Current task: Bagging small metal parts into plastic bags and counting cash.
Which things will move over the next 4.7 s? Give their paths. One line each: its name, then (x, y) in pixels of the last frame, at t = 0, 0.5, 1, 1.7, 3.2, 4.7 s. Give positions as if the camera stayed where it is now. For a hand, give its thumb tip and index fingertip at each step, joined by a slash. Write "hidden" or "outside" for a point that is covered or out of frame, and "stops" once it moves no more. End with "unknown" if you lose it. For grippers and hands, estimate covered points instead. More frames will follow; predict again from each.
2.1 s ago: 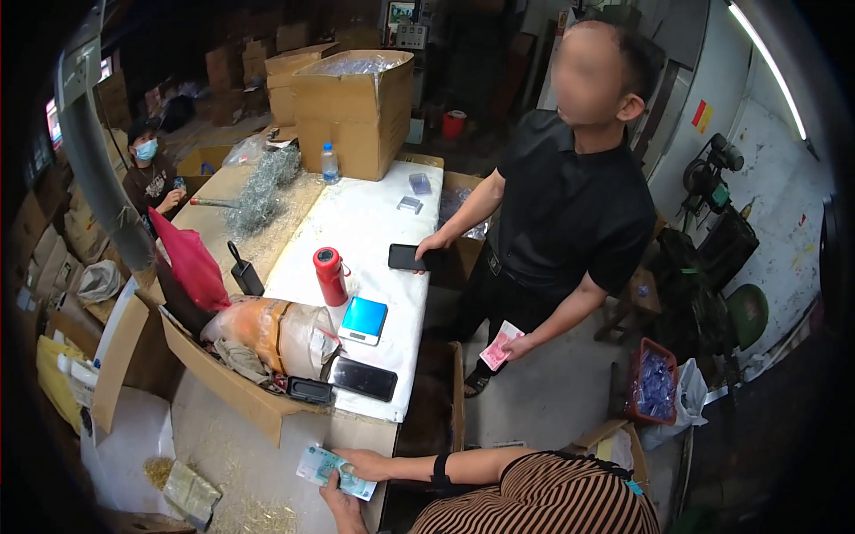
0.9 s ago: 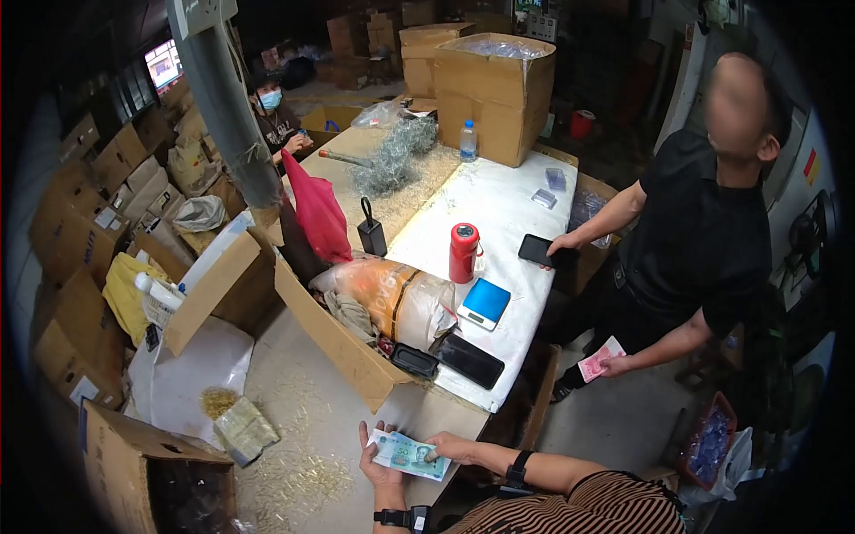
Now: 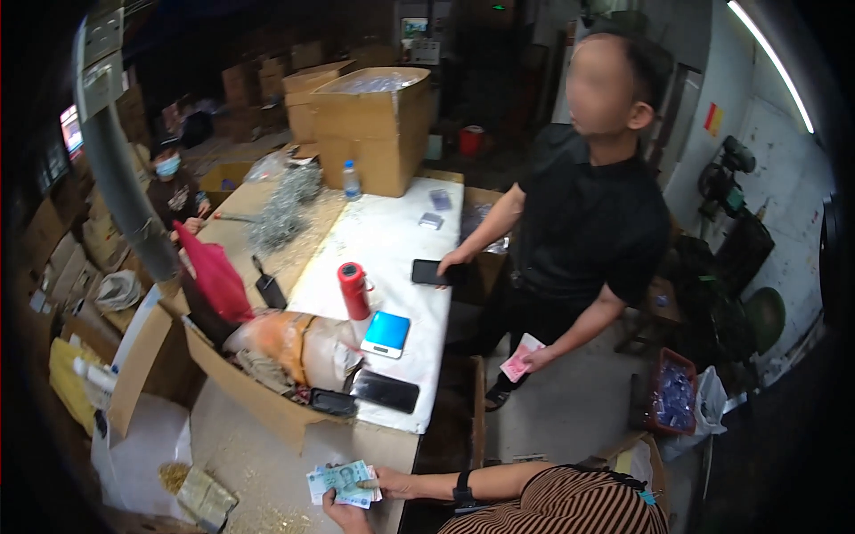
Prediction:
stack of blue-green banknotes: (343, 483) (356, 480) (359, 469) (361, 470) (395, 373) (346, 364)
left hand: (336, 491)/(327, 466) (345, 489)/(338, 464) (339, 485)/(319, 473) (334, 488)/(322, 473) (337, 389)/(330, 380) (339, 361)/(336, 350)
right hand: (357, 484)/(345, 479) (366, 482)/(364, 481) (375, 468)/(368, 463) (376, 469)/(373, 465) (410, 385)/(407, 378) (350, 377)/(347, 373)

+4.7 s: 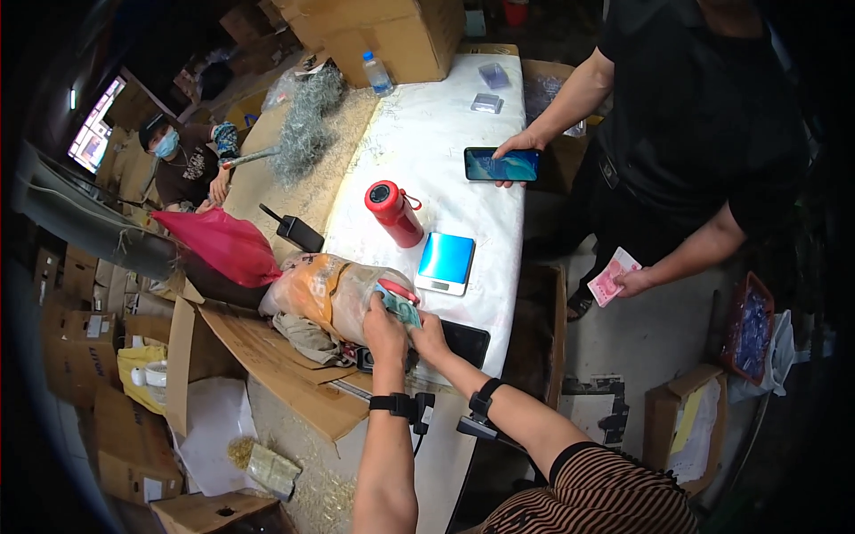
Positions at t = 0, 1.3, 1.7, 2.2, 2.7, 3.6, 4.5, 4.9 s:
stack of blue-green banknotes: (399, 306) (421, 316) (452, 384) (414, 457) (405, 484) (386, 464) (420, 461) (422, 460)
small roll of olive banknotes: hidden hidden (411, 458) (463, 447) (447, 417) (382, 334) hidden hidden
left hand: (386, 311)/(381, 296) (419, 467)/(411, 447) (418, 461)/(408, 446) (415, 458)/(416, 432) (406, 491)/(412, 462) (392, 468)/(390, 455) (424, 461)/(407, 455) (427, 461)/(409, 455)
right hand: (404, 321)/(402, 315) (427, 321)/(427, 313) (482, 398)/(476, 390) (456, 447)/(451, 435) (442, 418)/(437, 408) (374, 334)/(362, 333) (217, 220)/(224, 225) (247, 230)/(254, 224)

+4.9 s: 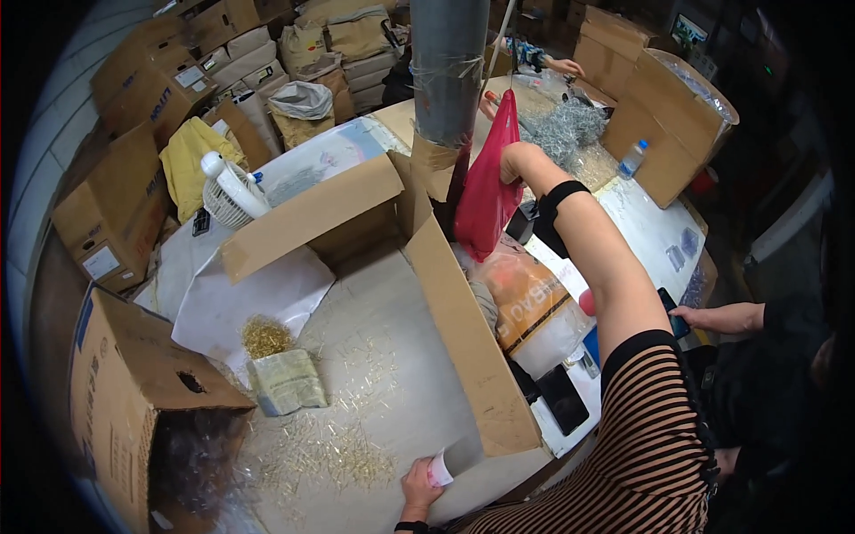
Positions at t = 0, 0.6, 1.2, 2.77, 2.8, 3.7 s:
stack of blue-green banknotes: (440, 470) (439, 469) (438, 461) outside outside (411, 522)
left hand: (442, 472)/(434, 459) (439, 472)/(433, 458) (436, 465)/(433, 453) outside outside (407, 521)/(411, 506)
right hand: (509, 182)/(510, 181) (494, 194)/(494, 197) (509, 168)/(508, 162) (426, 522)/(425, 526) (427, 520)/(425, 524) (432, 532)/(426, 514)

